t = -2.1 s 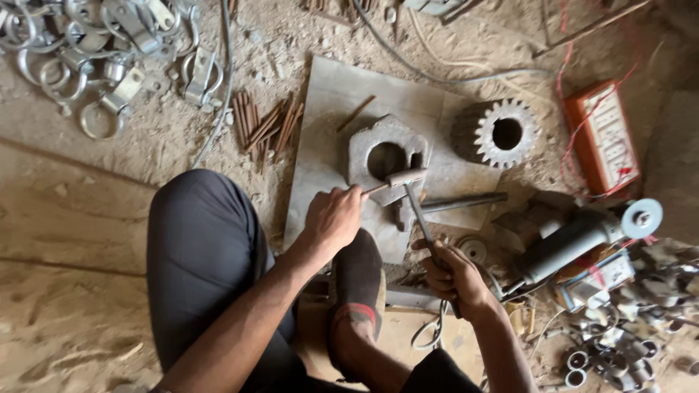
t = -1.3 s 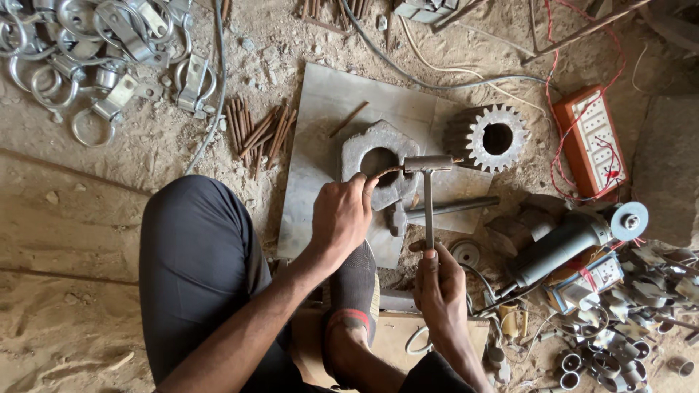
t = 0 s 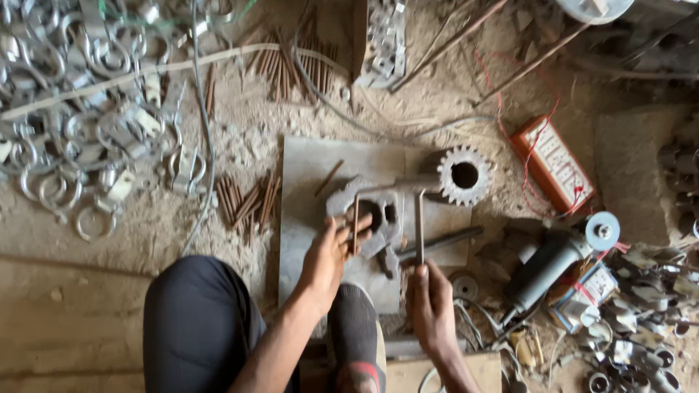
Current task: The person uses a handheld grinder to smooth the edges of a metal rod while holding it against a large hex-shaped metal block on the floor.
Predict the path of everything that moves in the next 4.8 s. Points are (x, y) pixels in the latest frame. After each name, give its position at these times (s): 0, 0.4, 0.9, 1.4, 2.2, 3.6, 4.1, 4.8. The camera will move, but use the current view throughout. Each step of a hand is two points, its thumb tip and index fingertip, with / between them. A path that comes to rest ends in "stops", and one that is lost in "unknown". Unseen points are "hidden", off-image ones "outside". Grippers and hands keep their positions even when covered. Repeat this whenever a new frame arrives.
T-shaped metal bending tool with tube head: (419, 214) (412, 218) (401, 222) (401, 226) (426, 221) (449, 227) stops
rusty metal rod: (356, 221) (350, 215) (359, 217) (357, 211) (378, 211) (374, 230) stops
left hand: (327, 220)/(354, 218) (335, 219)/(358, 206) (335, 218)/(356, 205) (350, 225)/(357, 220) (322, 275)/(369, 198) (278, 282)/(376, 217) (275, 282)/(377, 213) (259, 272)/(383, 212)
right hand: (419, 266)/(407, 280) (412, 267)/(393, 271) (406, 267)/(392, 276) (407, 272)/(388, 279) (430, 271)/(420, 289) (442, 285)/(419, 286) stops

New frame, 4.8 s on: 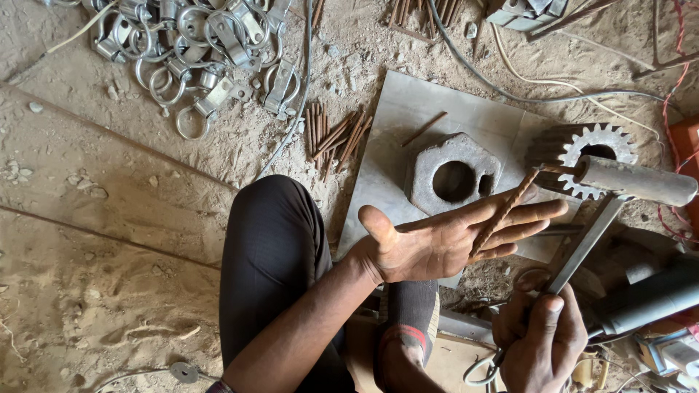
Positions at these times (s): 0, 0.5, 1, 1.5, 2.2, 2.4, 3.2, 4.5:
T-shaped metal bending tool with tube head: (595, 229) (589, 228) (580, 224) (570, 223) (551, 231) (543, 234) (513, 220) (541, 228)
rusty metal rod: (505, 211) (501, 211) (500, 209) (494, 206) (511, 213) (507, 215) (480, 204) (493, 217)
left hand: (361, 216)/(520, 188) (374, 197)/(516, 188) (385, 192)/(515, 186) (412, 191)/(516, 183) (477, 273)/(515, 199) (483, 280)/(512, 204) (484, 231)/(498, 211) (482, 230)/(507, 214)
right hand: (559, 297)/(521, 282) (555, 295)/(517, 280) (549, 289)/(514, 279) (539, 287)/(507, 279) (515, 287)/(485, 280) (508, 289)/(479, 282) (487, 277)/(461, 277) (508, 281)/(477, 278)

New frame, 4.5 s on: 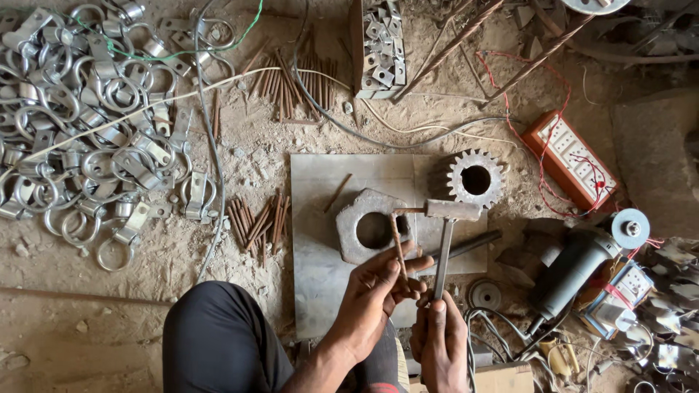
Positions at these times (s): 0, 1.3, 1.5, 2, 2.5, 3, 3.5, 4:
T-shaped metal bending tool with tube head: (446, 243) (462, 236) (462, 242) (426, 254) (418, 255) (457, 277) (447, 286) (437, 281)
rusty metal rod: (400, 249) (392, 248) (412, 269) (374, 234) (354, 227) (362, 242) (375, 252) (368, 239)
rusty metal rod: hidden hidden (475, 201) (439, 216) (430, 218) (445, 232) (428, 240) (422, 237)
left hand: (394, 262)/(411, 242) (379, 264)/(385, 285) (391, 282)/(397, 299) (371, 252)/(382, 271) (365, 244)/(371, 244) (368, 251)/(374, 246) (378, 258)/(382, 251) (371, 246)/(366, 243)
right hand: (440, 298)/(418, 306) (471, 297)/(454, 314) (488, 296)/(478, 299) (445, 305)/(434, 300) (440, 307)/(429, 322) (494, 311)/(493, 327) (491, 314)/(489, 320) (479, 313)/(476, 311)

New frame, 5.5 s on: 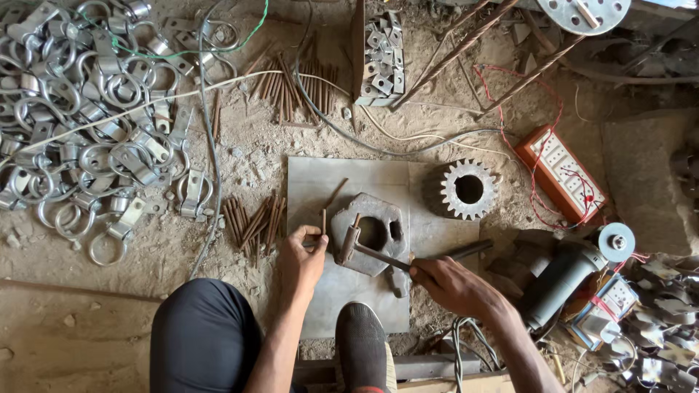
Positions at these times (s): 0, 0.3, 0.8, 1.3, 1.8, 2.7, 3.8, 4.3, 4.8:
T-shaped metal bending tool with tube head: (378, 255) (377, 255) (377, 248) (373, 242) (379, 257) (391, 279) (388, 246) (355, 250) (395, 253)
rusty metal rod: (324, 229) (326, 228) (330, 233) (330, 235) (333, 233) (334, 230) (333, 228) (297, 233) (288, 213)
rusty metal rod: (356, 222) (353, 222) (346, 220) (340, 222) (339, 225) (338, 228) (337, 227) (308, 230) (295, 215)
left hand: (324, 236)/(320, 233) (327, 235)/(323, 232) (331, 239)/(325, 236) (330, 238)/(327, 234) (334, 235)/(330, 231) (335, 229)/(331, 227) (316, 220)/(319, 227) (236, 210)/(240, 195) (306, 250)/(301, 244)
right hand: (416, 277)/(412, 270) (413, 270)/(413, 271) (415, 251)/(411, 247) (409, 247)/(408, 237) (413, 258)/(412, 249) (424, 286)/(425, 274) (407, 281)/(395, 302) (371, 281)/(361, 300) (409, 288)/(400, 309)

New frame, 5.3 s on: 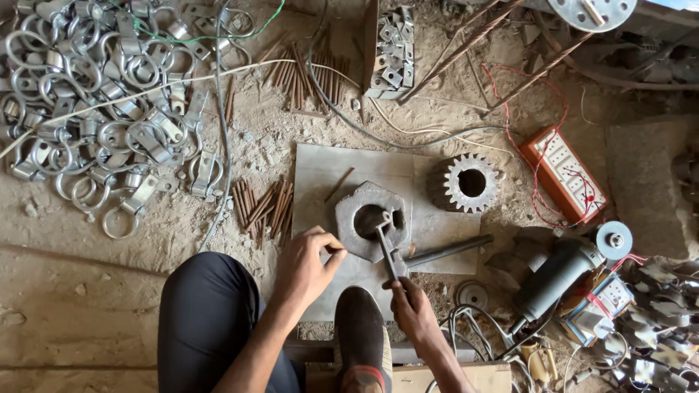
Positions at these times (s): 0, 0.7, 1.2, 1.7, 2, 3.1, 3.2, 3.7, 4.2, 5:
left hand: (344, 252)/(338, 249) (367, 248)/(360, 245) (363, 240)/(357, 239) (364, 247)/(352, 247) (360, 238)/(357, 235) (364, 250)/(355, 250) (364, 250)/(354, 250) (366, 248)/(359, 247) (359, 236)/(363, 234) (364, 238)/(362, 236)
right hand: (395, 283)/(384, 290) (381, 290)/(387, 265) (377, 289)/(385, 261) stops

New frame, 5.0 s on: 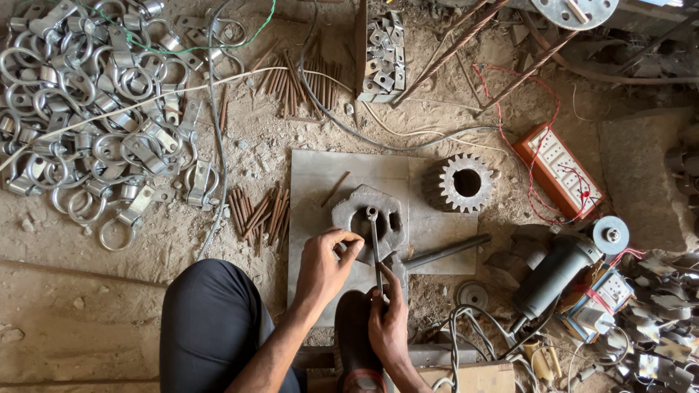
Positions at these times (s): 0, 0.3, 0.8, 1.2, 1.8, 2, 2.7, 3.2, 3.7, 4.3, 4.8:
left hand: (361, 242)/(360, 241) (355, 241)/(358, 224) (342, 250)/(351, 219) (354, 238)/(348, 233) (362, 243)/(348, 248) (362, 246)/(352, 246) (363, 246)/(350, 248) (356, 241)/(353, 238) (414, 344)/(429, 312) outside outside
right hand: (379, 293)/(381, 263) (379, 292)/(381, 263) (380, 291)/(382, 262) (379, 293)/(381, 263) (379, 292)/(382, 263) (379, 291)/(383, 262) (378, 291)/(381, 262) (378, 290)/(382, 262) (411, 312)/(434, 314) (381, 292)/(384, 265) (381, 293)/(383, 264)

